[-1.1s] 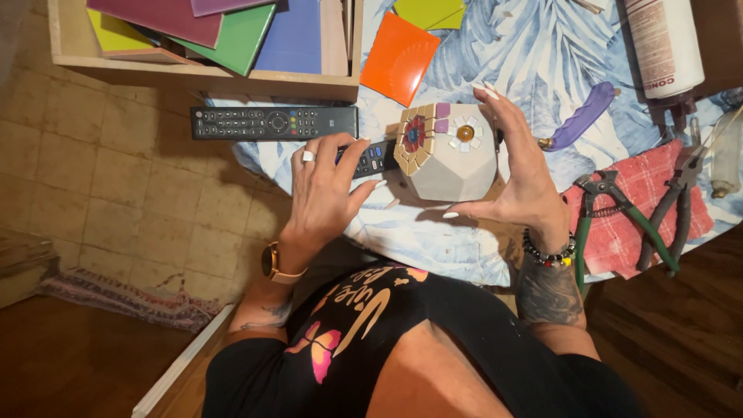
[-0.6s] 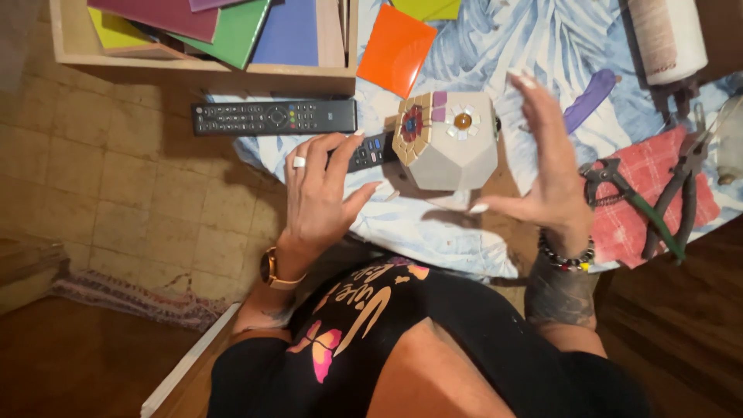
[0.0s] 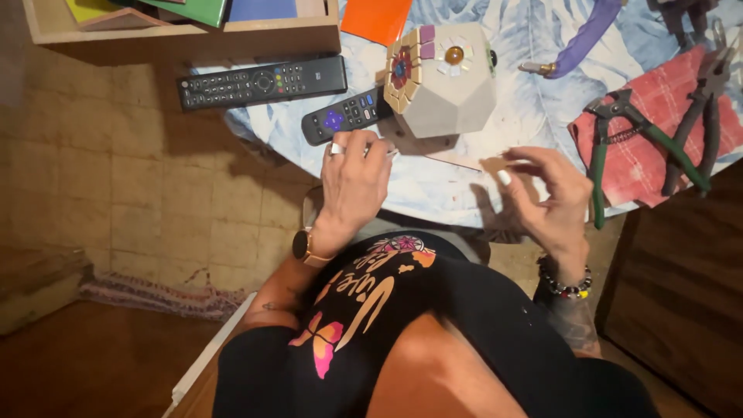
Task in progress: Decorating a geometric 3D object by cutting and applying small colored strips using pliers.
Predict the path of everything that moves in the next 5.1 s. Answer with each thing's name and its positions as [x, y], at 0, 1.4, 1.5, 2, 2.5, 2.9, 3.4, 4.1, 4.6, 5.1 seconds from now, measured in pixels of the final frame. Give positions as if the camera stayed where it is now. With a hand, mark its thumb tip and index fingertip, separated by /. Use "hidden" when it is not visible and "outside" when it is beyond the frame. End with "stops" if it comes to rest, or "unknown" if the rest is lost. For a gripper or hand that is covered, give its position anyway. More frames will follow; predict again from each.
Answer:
small purple tile piece: hidden [423, 166] [420, 156] [428, 88] [423, 73] stops
left hand: [386, 152]/[383, 151] [418, 170]/[418, 154] [413, 160]/[410, 141] [349, 83]/[354, 62] [367, 87]/[379, 63] [366, 100]/[382, 69] [374, 114]/[389, 67] [375, 113]/[389, 63] [374, 111]/[388, 61] [367, 118]/[380, 66]
right hand: [503, 175]/[511, 154] [427, 170]/[433, 175] [423, 161]/[429, 165] [433, 99]/[440, 104] [426, 81]/[433, 86] [426, 79]/[433, 84] [423, 78]/[436, 85] [424, 78]/[436, 88] [423, 79]/[437, 92] [427, 85]/[445, 81]

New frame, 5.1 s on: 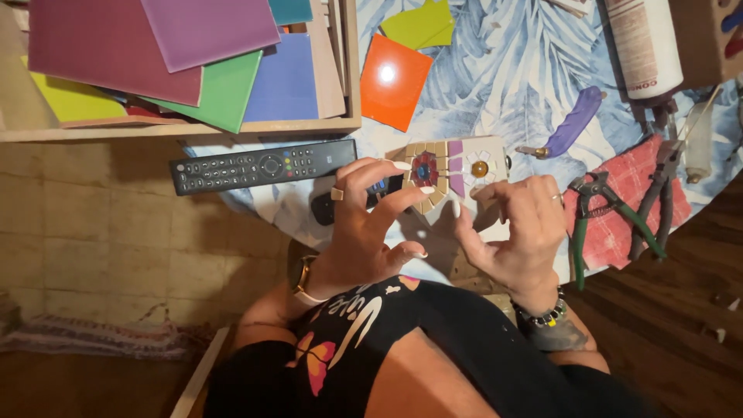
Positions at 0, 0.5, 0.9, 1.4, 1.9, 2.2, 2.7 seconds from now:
small purple tile piece: [456, 185] [456, 185] [456, 185] [418, 225] [388, 257] [390, 259] [423, 292]
left hand: [424, 259]/[426, 194] [427, 295]/[423, 222] [431, 327]/[423, 259] [453, 283]/[442, 279] [398, 280]/[389, 287] [363, 271]/[358, 282] [399, 291]/[397, 283]
right hand: [464, 204]/[482, 201] [478, 207]/[480, 211] [471, 203]/[482, 211] [529, 231]/[528, 237] [481, 263]/[483, 263] [418, 271]/[423, 259] [433, 292]/[438, 286]

